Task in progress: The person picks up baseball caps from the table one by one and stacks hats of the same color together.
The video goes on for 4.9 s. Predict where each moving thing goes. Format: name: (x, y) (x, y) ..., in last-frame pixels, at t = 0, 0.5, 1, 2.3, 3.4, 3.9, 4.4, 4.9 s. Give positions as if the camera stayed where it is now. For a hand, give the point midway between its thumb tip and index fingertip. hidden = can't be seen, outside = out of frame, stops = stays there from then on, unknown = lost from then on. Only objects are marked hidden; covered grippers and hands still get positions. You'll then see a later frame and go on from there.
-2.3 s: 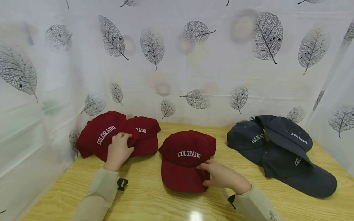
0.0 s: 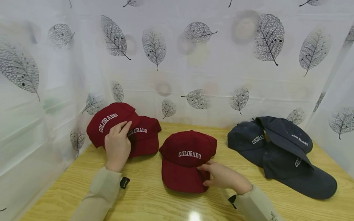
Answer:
red Colorado baseball cap: (111, 123) (119, 118) (128, 114) (163, 117) (189, 131) (189, 132) (190, 134) (191, 135)
left hand: (126, 127) (132, 125) (134, 124) (158, 136) (179, 156) (182, 160) (183, 162) (184, 163)
right hand: (200, 177) (200, 177) (200, 177) (204, 153) (224, 132) (219, 135) (220, 135) (216, 138)

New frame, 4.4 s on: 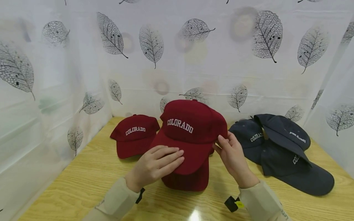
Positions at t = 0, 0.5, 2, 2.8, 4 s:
red Colorado baseball cap: (188, 133) (189, 134) (192, 136) (188, 145) (186, 148)
left hand: (181, 161) (182, 162) (159, 138) (165, 138) (159, 135)
right hand: (219, 134) (214, 137) (216, 137) (214, 141) (212, 140)

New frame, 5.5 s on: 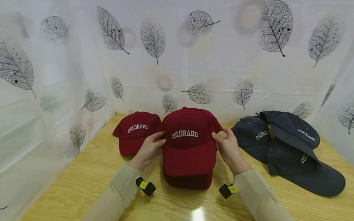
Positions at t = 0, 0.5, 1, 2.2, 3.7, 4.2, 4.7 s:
red Colorado baseball cap: (189, 140) (187, 145) (187, 151) (188, 154) stops
left hand: (165, 136) (164, 137) (166, 140) (167, 148) (165, 146) (174, 144) (176, 148)
right hand: (216, 130) (212, 139) (211, 147) (209, 158) (208, 153) (197, 145) (194, 144)

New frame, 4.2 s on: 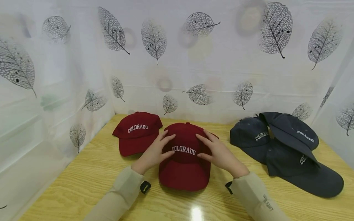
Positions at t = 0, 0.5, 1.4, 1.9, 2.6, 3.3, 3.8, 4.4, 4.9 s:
left hand: (175, 144) (176, 149) (172, 154) (166, 159) (167, 163) (167, 164) (176, 167) (186, 189) (186, 188)
right hand: (197, 145) (194, 144) (199, 145) (209, 151) (208, 150) (208, 153) (215, 141) (189, 125) (184, 133)

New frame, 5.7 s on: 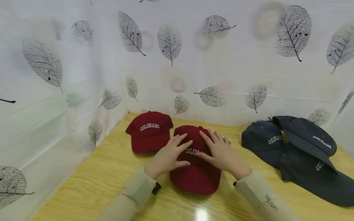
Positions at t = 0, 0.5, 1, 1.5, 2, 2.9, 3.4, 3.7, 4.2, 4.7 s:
left hand: (192, 154) (192, 153) (184, 155) (178, 161) (180, 161) (175, 152) (167, 143) (163, 145) (158, 145) (156, 144)
right hand: (199, 141) (201, 141) (218, 150) (217, 155) stops

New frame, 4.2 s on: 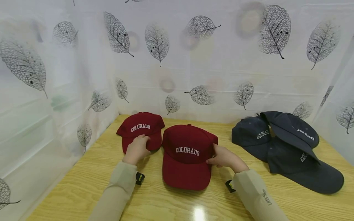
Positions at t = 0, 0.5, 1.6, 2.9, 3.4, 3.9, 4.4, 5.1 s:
red Colorado baseball cap: (141, 131) (141, 130) (142, 124) (155, 113) (161, 110) (176, 111) (188, 116) (192, 118)
left hand: (150, 146) (148, 144) (142, 128) (143, 121) (148, 121) (158, 126) (172, 132) (178, 136)
right hand: (208, 154) (209, 153) (209, 153) (208, 154) (212, 154) (215, 126) (220, 120) (217, 121)

